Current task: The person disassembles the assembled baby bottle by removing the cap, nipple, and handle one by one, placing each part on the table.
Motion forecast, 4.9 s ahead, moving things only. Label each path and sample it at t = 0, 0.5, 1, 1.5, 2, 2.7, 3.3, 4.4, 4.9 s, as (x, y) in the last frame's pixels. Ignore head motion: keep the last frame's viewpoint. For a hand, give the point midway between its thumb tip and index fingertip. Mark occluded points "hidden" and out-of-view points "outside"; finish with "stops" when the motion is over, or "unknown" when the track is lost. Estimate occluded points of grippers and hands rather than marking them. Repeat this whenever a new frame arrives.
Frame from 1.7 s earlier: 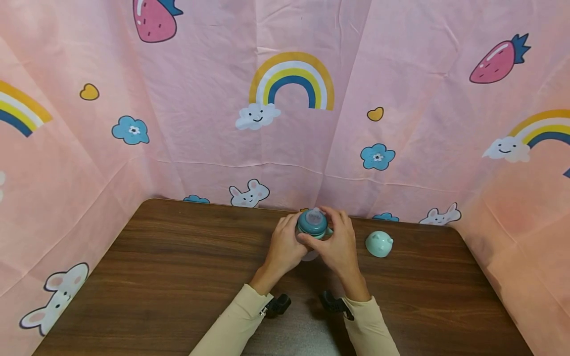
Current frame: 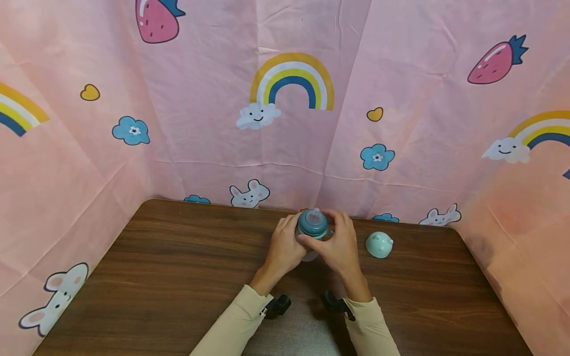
right hand: (301, 224) (303, 224) (302, 220) (301, 219) (303, 217) (299, 221) (302, 219) (303, 215) (307, 213)

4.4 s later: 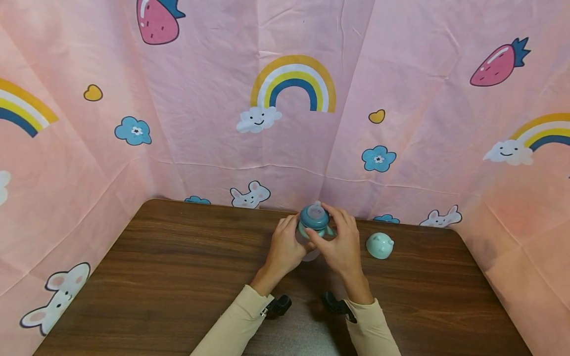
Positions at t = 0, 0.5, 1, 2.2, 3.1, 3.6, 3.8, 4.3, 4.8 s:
clear nipple with teal collar: (314, 216) (319, 213) (325, 212) (348, 209) (354, 214) (352, 218) (352, 220) (349, 225) (346, 229)
right hand: (304, 216) (308, 214) (315, 213) (339, 210) (344, 214) (342, 219) (342, 220) (340, 226) (338, 230)

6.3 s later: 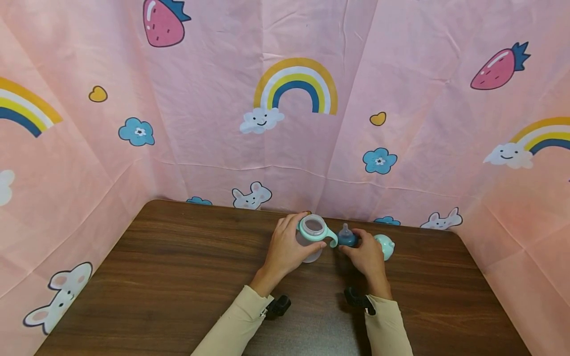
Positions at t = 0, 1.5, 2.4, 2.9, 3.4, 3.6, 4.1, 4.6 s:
right hand: (338, 238) (336, 243) (335, 230) (323, 235) stops

